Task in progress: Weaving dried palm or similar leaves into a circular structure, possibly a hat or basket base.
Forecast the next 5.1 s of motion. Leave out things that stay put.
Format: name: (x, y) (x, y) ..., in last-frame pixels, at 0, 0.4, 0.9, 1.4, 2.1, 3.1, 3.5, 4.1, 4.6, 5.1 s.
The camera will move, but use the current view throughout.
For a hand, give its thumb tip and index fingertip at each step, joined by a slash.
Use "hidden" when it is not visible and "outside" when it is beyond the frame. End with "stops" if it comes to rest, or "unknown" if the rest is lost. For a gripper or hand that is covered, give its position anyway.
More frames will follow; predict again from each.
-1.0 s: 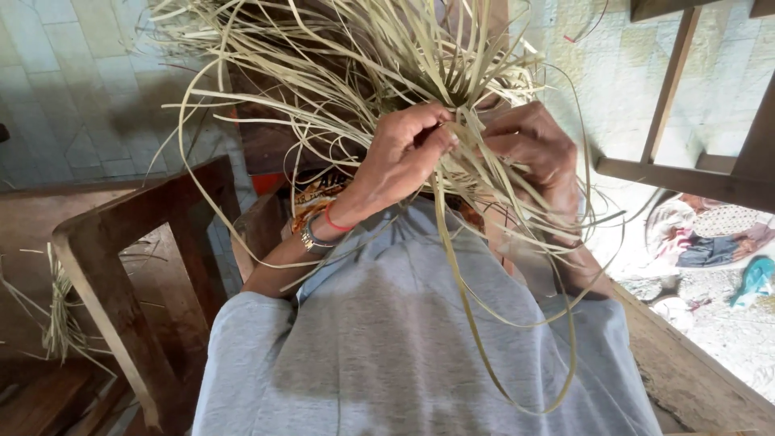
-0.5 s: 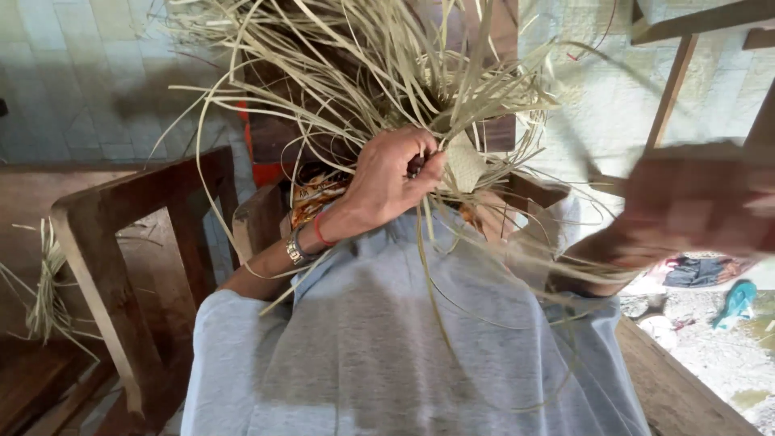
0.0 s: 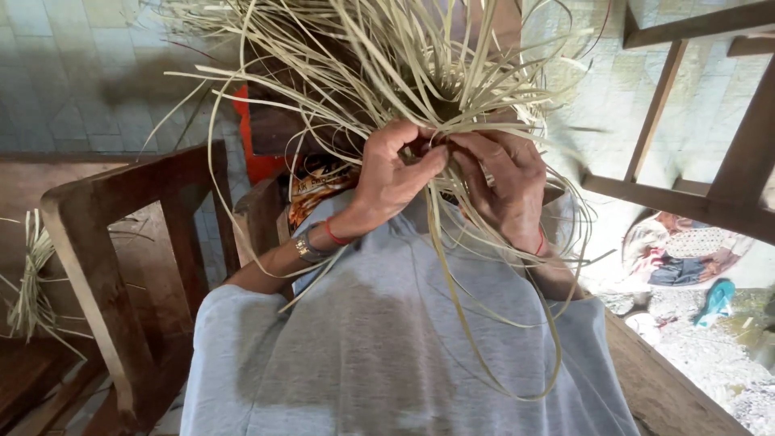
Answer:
partly woven palm-leaf basket: (446, 103) (429, 102) (422, 113) (469, 78) (440, 26) (420, 38) (415, 35) (409, 13) (410, 7) (417, 12)
left hand: (450, 143)/(447, 150) (442, 150)/(447, 140) (450, 148)/(434, 170) (507, 130)/(495, 136) (460, 57)/(425, 74) (413, 88)/(405, 96) (393, 69)/(398, 80) (394, 45)/(400, 40) (400, 45)/(405, 35) (415, 52)/(423, 51)
right hand: (459, 148)/(455, 134) (446, 154)/(451, 136) (610, 270)/(593, 238) (490, 118)/(478, 70) (486, 82)/(492, 33) (464, 70)/(470, 30) (458, 68)/(479, 20) (434, 82)/(418, 55) (418, 34)/(404, 5) (443, 38)/(444, 44)

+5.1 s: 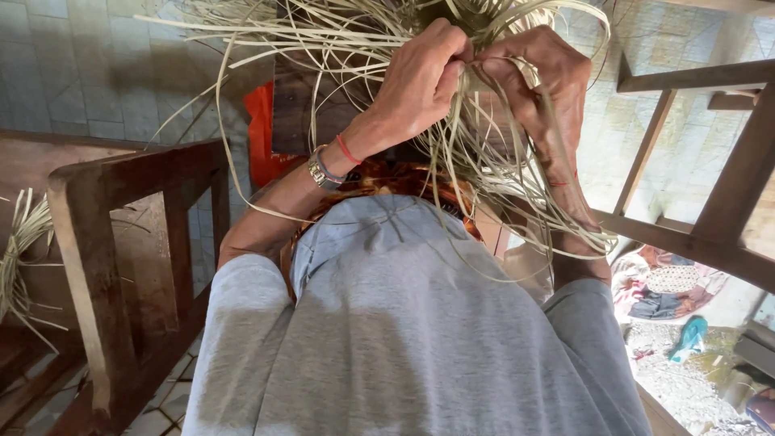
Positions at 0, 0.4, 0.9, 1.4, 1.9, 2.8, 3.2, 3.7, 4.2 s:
partly woven palm-leaf basket: (463, 27) (467, 37) (480, 48) (479, 47) (479, 47) (482, 53) (481, 49) (480, 50) (486, 47)
left hand: (451, 64)/(460, 63) (468, 69)/(465, 79) (471, 85)/(487, 84) (484, 84)/(486, 85) (474, 78)/(477, 83) (486, 92)/(487, 91) (481, 83)/(482, 88) (478, 85)/(488, 86) (490, 77)/(486, 88)
right hand: (488, 51)/(489, 56) (493, 89)/(494, 85) (482, 115)/(484, 118) (499, 63)/(492, 75) (493, 80)/(494, 77) (511, 85)/(505, 93) (498, 67)/(499, 88) (493, 76)/(497, 72) (514, 103)/(511, 109)

